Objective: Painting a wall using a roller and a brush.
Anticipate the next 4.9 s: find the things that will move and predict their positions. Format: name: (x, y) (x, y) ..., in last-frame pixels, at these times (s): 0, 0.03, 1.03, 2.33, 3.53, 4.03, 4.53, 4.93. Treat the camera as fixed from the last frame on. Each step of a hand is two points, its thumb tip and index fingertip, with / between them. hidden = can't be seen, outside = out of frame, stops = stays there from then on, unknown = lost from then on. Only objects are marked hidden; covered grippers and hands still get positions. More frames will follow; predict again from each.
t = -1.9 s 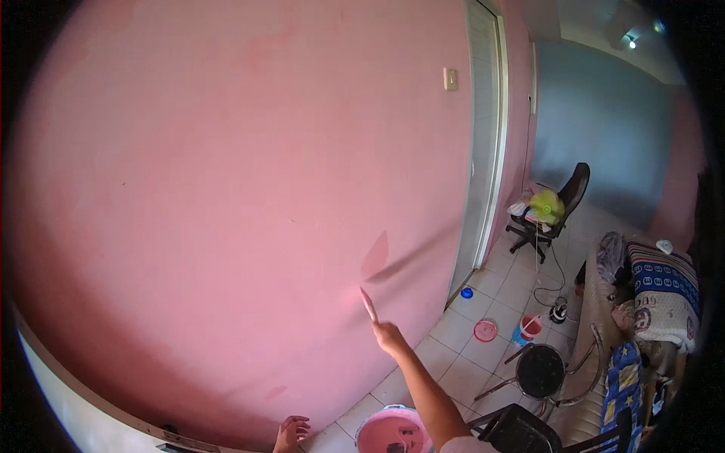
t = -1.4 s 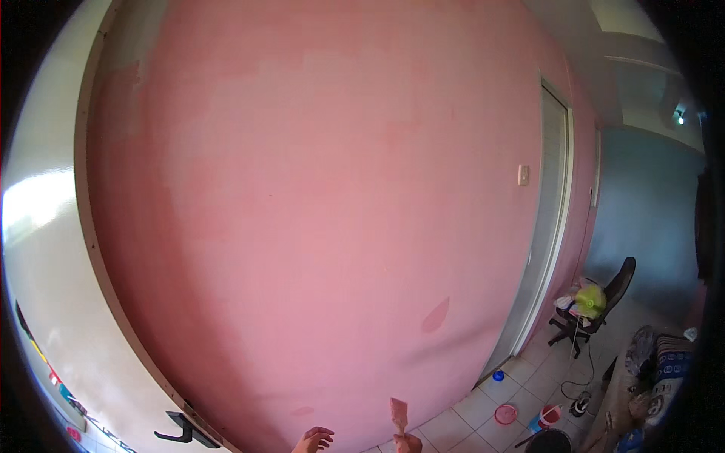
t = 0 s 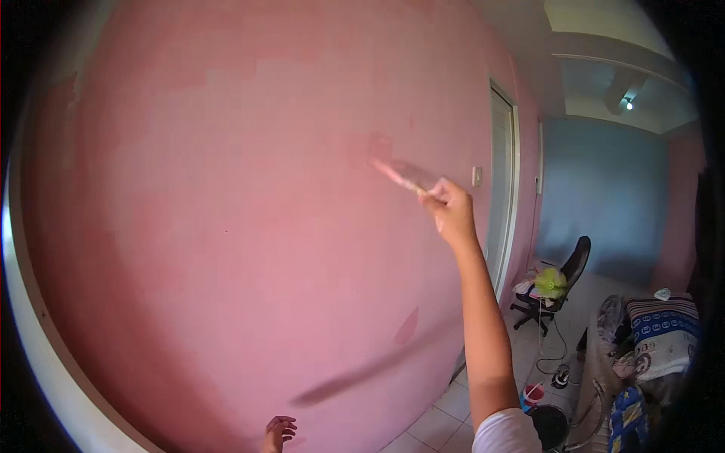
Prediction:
pink-stained paintbrush: (402, 181) (407, 169) (369, 145) (298, 154) (244, 173) (241, 124) (254, 201) (274, 145)
left hand: (285, 423)/(292, 420) (287, 422)/(293, 420) (277, 428)/(285, 427) (249, 436)/(256, 434) (207, 438)/(215, 435) (216, 438)/(225, 434) (226, 438)/(236, 435) (254, 447)/(263, 442)
right hand: (417, 202)/(424, 201) (421, 194)/(429, 195) (396, 156)/(407, 156) (325, 160)/(327, 157) (298, 191)/(269, 158) (258, 162)/(249, 153) (305, 247)/(294, 211) (310, 212)/(297, 166)

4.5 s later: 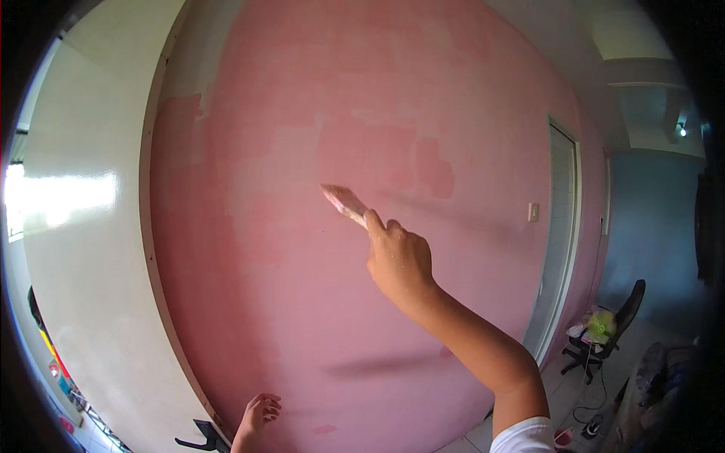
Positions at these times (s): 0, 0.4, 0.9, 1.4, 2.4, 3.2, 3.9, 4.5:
pink-stained paintbrush: (350, 208) (365, 173) (354, 304) (356, 426) outside outside outside outside
left hand: (268, 399)/(277, 399) (290, 410)/(299, 409) (286, 431)/(295, 431) outside outside outside (413, 417)/(417, 420) (463, 411)/(465, 414)
right hand: (380, 244)/(376, 218) (386, 222)/(381, 190) (384, 300)/(383, 295) (367, 443)/outside outside outside outside outside

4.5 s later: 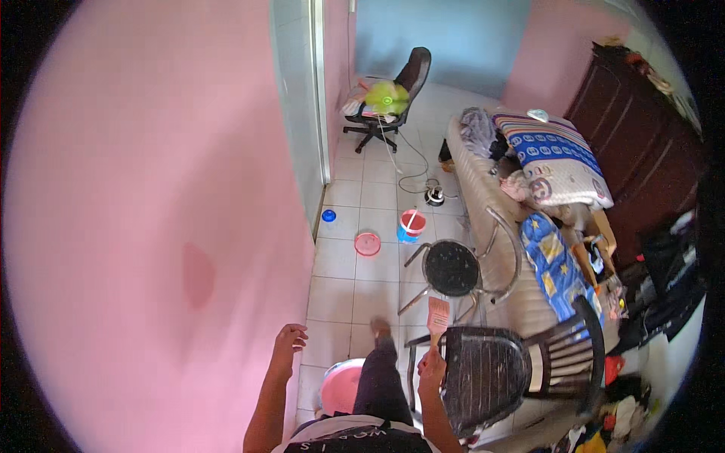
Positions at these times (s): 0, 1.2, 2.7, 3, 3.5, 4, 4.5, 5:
pink-stained paintbrush: (437, 322) (417, 200) (398, 140) (405, 142) (411, 139) (440, 128) (463, 98) (459, 81)
left hand: (301, 331)/(306, 329) (354, 194)/(357, 197) (393, 169)/(392, 165) (376, 158)/(375, 158) (355, 134)/(357, 139) (389, 125)/(390, 130) (412, 96)/(414, 99) (432, 85)/(434, 89)
right hand: (437, 347)/(427, 361) (426, 209)/(429, 222) (408, 146)/(410, 156) (415, 148)/(412, 155) (413, 147)/(410, 152) (440, 134)/(436, 137) (463, 104)/(460, 107) (459, 85)/(458, 88)

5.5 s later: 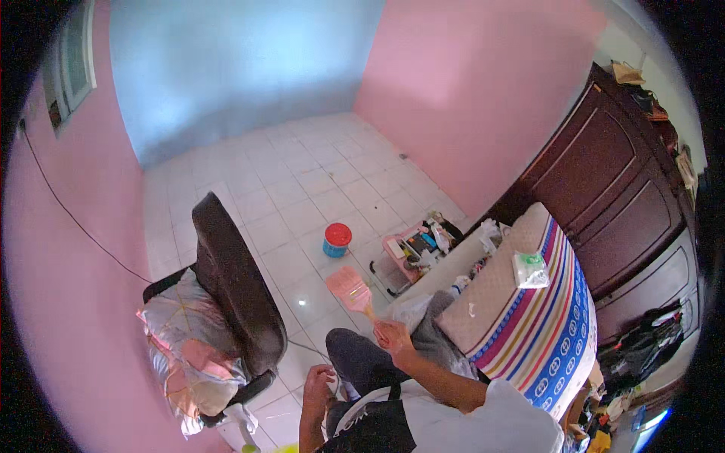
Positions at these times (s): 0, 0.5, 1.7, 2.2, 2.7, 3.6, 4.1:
pink-stained paintbrush: (357, 298) (318, 193) (359, 113) (374, 97) (388, 97) (414, 115) (468, 129)
left hand: (326, 371)/(331, 367) (322, 260)/(323, 258) (285, 114)/(284, 115) (324, 88)/(326, 90) (347, 90)/(348, 96) (406, 100)/(406, 105) (452, 116)/(451, 120)
right hand: (376, 322)/(376, 333) (326, 215)/(330, 224) (347, 118)/(345, 121) (364, 100)/(361, 102) (377, 97)/(374, 98) (408, 112)/(407, 115) (462, 127)/(461, 129)

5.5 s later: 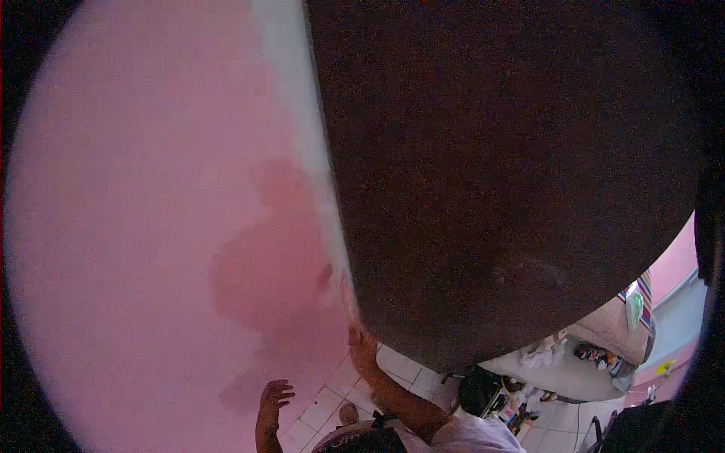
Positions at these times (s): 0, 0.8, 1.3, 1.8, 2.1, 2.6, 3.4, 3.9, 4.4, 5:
pink-stained paintbrush: (350, 300) (337, 270) (342, 266) (351, 307) (352, 266) (347, 278) (328, 238) (350, 284) (338, 244) (343, 230)
right hand: (347, 324)/(347, 313) (338, 302)/(339, 288) (354, 295)/(350, 283) (368, 333)/(366, 330) (353, 297)/(359, 276) (356, 300)/(353, 280) (347, 273)/(346, 254) (381, 297)/(354, 285) (371, 273)/(352, 256) (374, 268)/(357, 245)

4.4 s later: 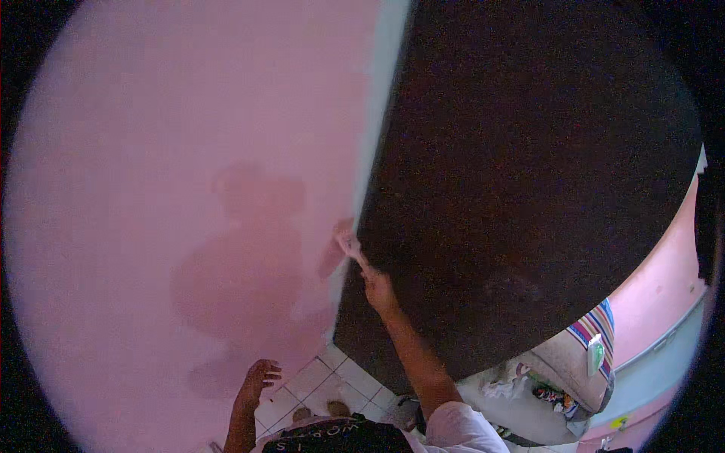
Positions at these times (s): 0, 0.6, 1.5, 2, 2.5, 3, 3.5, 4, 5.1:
pink-stained paintbrush: (352, 247) (360, 236) (334, 266) (330, 312) (311, 280) (319, 269) (330, 292) (316, 277) (321, 290)
left hand: (268, 364)/(276, 364) (267, 361)/(278, 363) (258, 355)/(265, 358) (276, 365)/(283, 370) (279, 369)/(285, 372) (273, 374)/(278, 376) (268, 369)/(272, 372) (275, 373)/(281, 377) (281, 374)/(289, 379)
right hand: (373, 276)/(362, 259) (377, 272)/(369, 250) (346, 295)/(337, 277) (333, 315)/(328, 305) (334, 310)/(328, 290) (336, 298)/(326, 278) (335, 292)/(325, 272) (330, 302)/(325, 283) (334, 302)/(333, 312)

